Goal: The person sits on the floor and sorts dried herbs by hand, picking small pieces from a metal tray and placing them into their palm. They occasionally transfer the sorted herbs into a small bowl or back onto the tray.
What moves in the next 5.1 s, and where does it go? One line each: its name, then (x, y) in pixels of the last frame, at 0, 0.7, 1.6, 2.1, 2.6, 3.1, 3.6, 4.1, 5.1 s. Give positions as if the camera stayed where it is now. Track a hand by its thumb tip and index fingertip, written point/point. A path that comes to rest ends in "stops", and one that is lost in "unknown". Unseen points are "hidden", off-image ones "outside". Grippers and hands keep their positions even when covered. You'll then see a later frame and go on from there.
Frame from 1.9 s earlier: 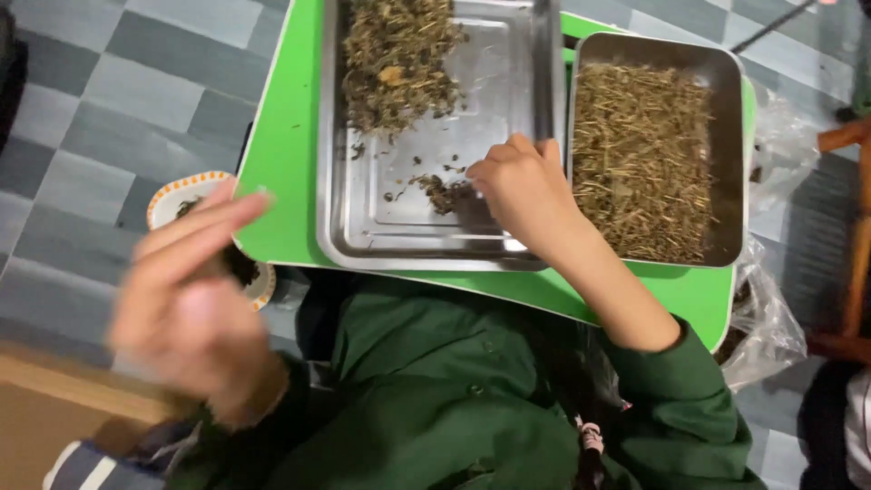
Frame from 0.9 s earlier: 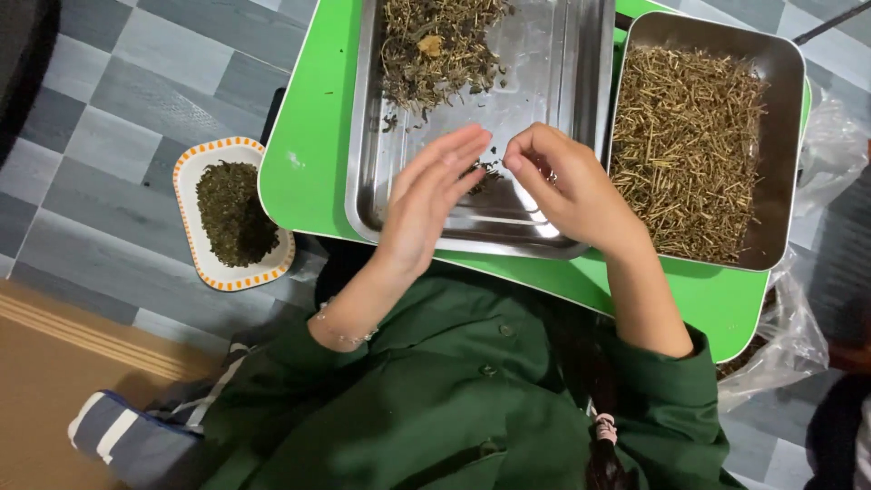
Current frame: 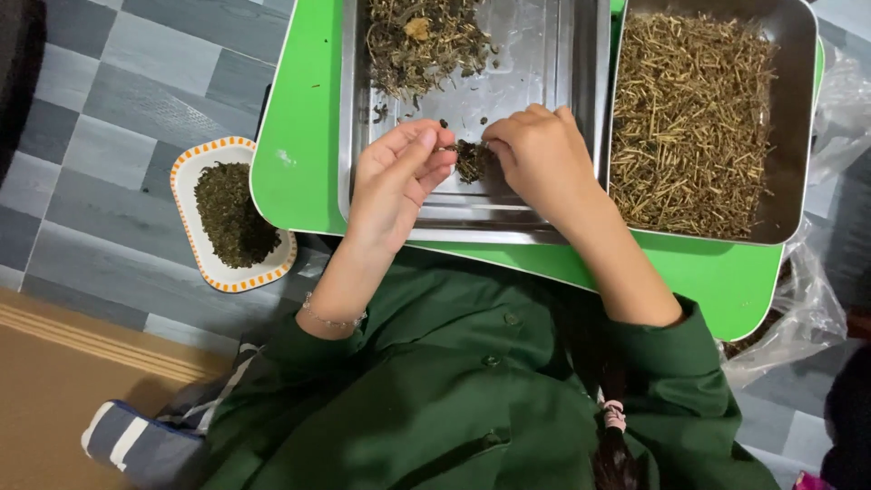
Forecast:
small bunch of dried herb stems: hidden hidden (437, 154) (423, 161) (395, 154) (382, 148) (415, 169) (384, 152) (398, 162)
left hand: (431, 135)/(438, 128) (403, 130)/(426, 109) (409, 136)/(441, 114) (412, 137)/(447, 117) (382, 122)/(419, 106) (362, 116)/(397, 102) (401, 133)/(433, 118) (363, 119)/(395, 93) (376, 128)/(413, 108)
right hand: (499, 140)/(490, 138) (475, 164)/(475, 162) (462, 153)/(457, 144) (467, 137)/(467, 128) (465, 117)/(458, 121) (473, 155)/(471, 155) (443, 142)/(439, 140) (455, 151)/(454, 147) (441, 121)/(434, 116)

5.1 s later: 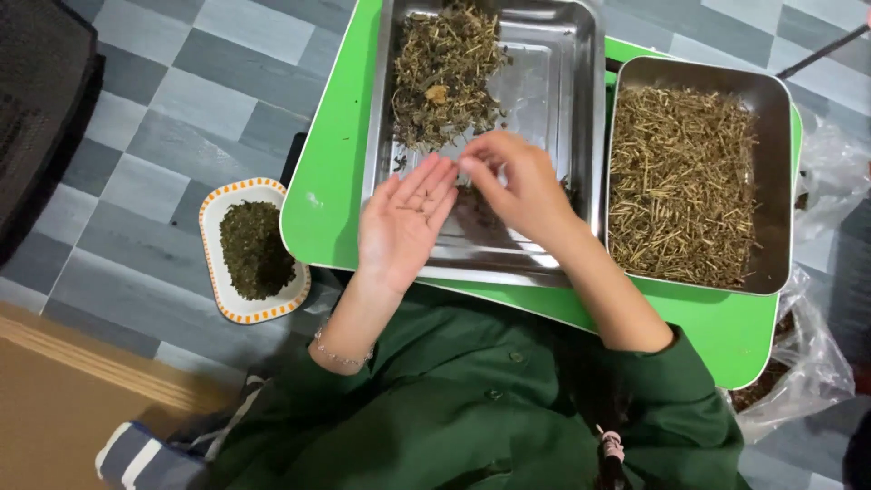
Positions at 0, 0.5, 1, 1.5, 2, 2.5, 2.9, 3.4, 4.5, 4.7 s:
small bunch of dried herb stems: (416, 203) (408, 198) (409, 199) (411, 197) (418, 203) (418, 204) (397, 194) (408, 199) (405, 195) (427, 206)
left hand: (398, 172)/(432, 156) (387, 170)/(425, 151) (388, 170)/(425, 151) (386, 170)/(423, 151) (395, 173)/(432, 155) (399, 175)/(434, 158) (373, 164)/(408, 143) (388, 169)/(425, 151) (387, 167)/(423, 150) (408, 176)/(443, 158)
right hand: (458, 169)/(452, 164) (470, 193)/(474, 193) (482, 187)/(480, 183) (468, 200)/(472, 190) (460, 188)/(463, 187) (467, 189)/(466, 192) (477, 190)/(476, 187) (474, 178)/(476, 175) (481, 176)/(481, 177) (467, 193)/(465, 191)

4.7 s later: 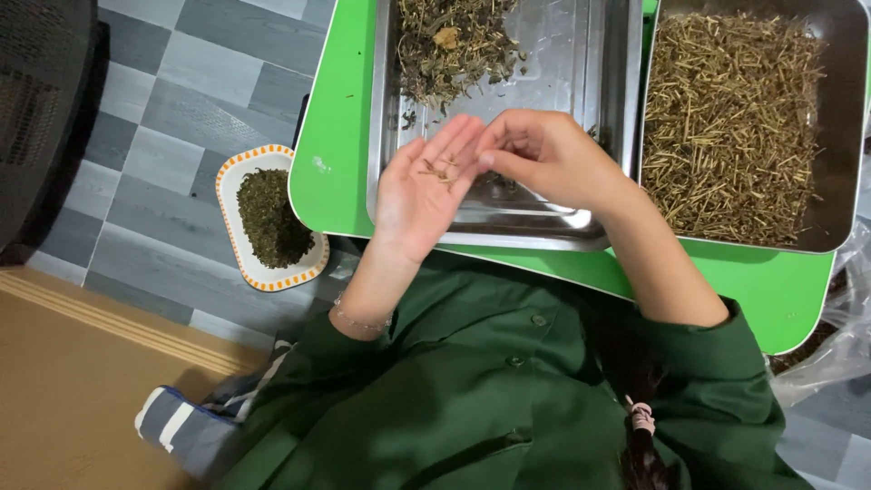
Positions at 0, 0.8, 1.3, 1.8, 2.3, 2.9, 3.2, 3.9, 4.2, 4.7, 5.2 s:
small bunch of dried herb stems: (440, 170) (416, 167) (417, 171) (432, 175) (406, 163) (412, 164) (428, 172) (423, 166) (432, 171) (421, 168) (434, 173)
left hand: (419, 139)/(456, 117) (398, 130)/(421, 125) (402, 134)/(409, 144) (422, 140)/(454, 123) (386, 126)/(426, 105) (395, 128)/(434, 107) (414, 133)/(451, 119) (406, 130)/(446, 111) (417, 136)/(453, 117) (408, 133)/(445, 113) (420, 136)/(455, 119)
right hand: (481, 155)/(479, 152) (506, 146)/(501, 138) (501, 152)/(502, 149) (454, 170)/(448, 148) (472, 142)/(470, 142) (482, 139)/(485, 136) (461, 148)/(459, 136) (505, 150)/(511, 152) (456, 149)/(458, 150) (516, 136)/(510, 142) (460, 144)/(454, 146)

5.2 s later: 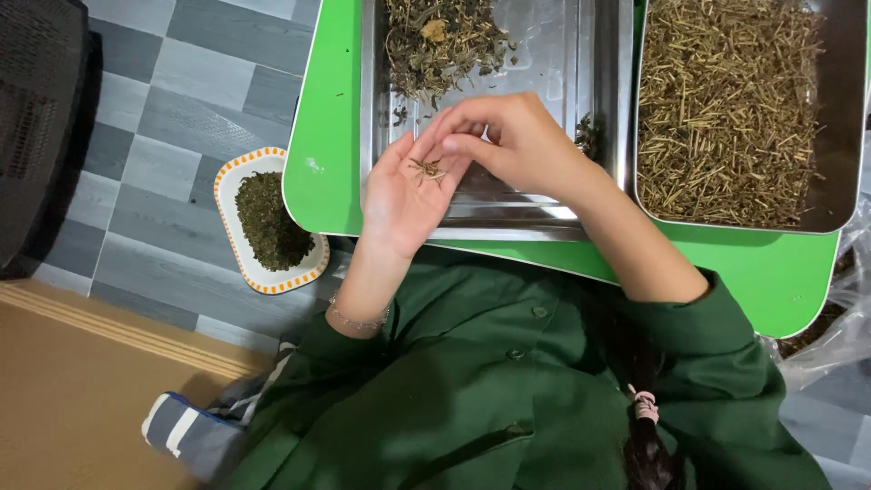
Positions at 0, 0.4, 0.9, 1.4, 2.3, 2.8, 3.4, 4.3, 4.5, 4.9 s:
left hand: (410, 133)/(445, 115) (410, 131)/(450, 113) (408, 131)/(444, 109) (407, 131)/(445, 112) (412, 129)/(450, 113) (422, 135)/(463, 120) (418, 134)/(456, 117) stops
right hand: (448, 140)/(443, 142) (529, 135)/(522, 139) (518, 141)/(520, 145) (520, 148)/(505, 141) (511, 161)/(504, 148) (474, 152)/(464, 146) (517, 144)/(507, 151) (494, 129)/(487, 123) (500, 135)/(495, 138) (468, 151)/(461, 142)

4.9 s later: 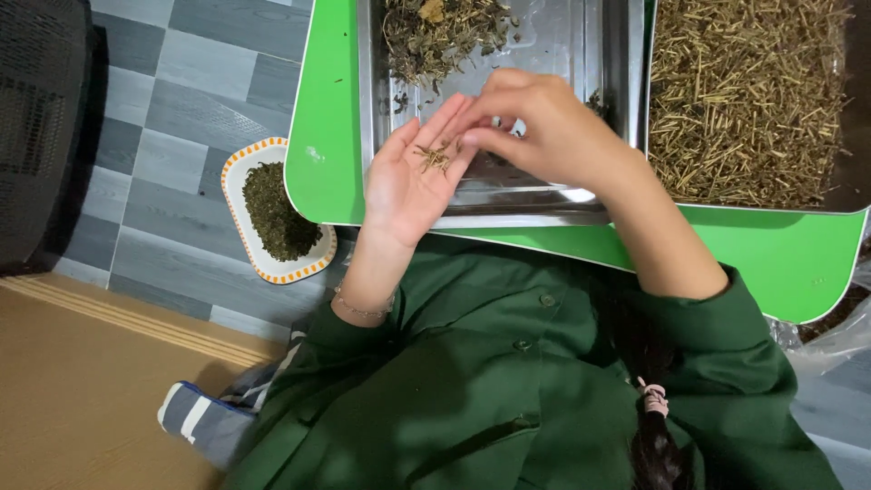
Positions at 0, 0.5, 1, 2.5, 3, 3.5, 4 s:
left hand: (416, 120)/(455, 101) (407, 119)/(444, 96) (407, 118)/(445, 96) (399, 126)/(409, 110) (413, 125)/(441, 102) (408, 123)/(434, 97) (406, 122)/(432, 98)
right hand: (468, 136)/(462, 127) (492, 100)/(492, 99) (489, 74)/(489, 81) (476, 186)/(481, 183) (455, 136)/(447, 133) (513, 141)/(492, 147) (481, 126)/(492, 125)

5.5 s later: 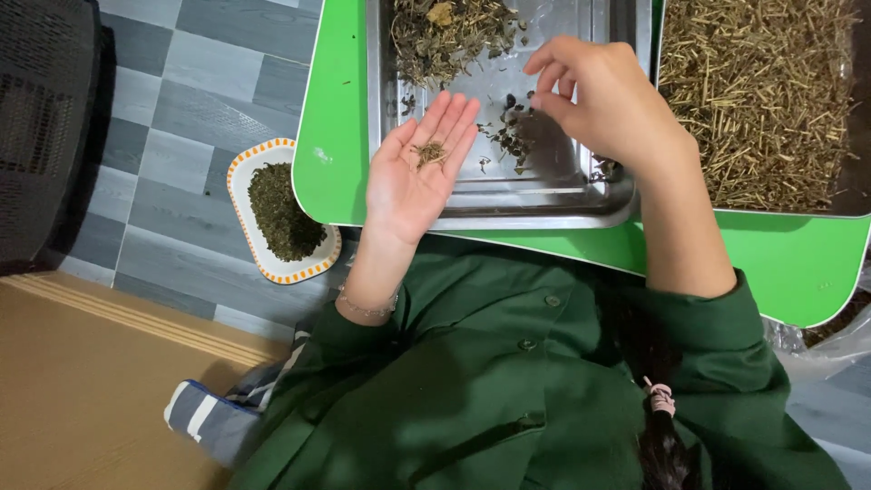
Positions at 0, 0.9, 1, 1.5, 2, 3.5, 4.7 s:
right hand: (539, 95)/(534, 80) (520, 114)/(519, 116) (494, 126)/(493, 126) (512, 108)/(504, 102) (546, 112)/(525, 116) (517, 137)/(511, 143) (518, 144)/(514, 153)

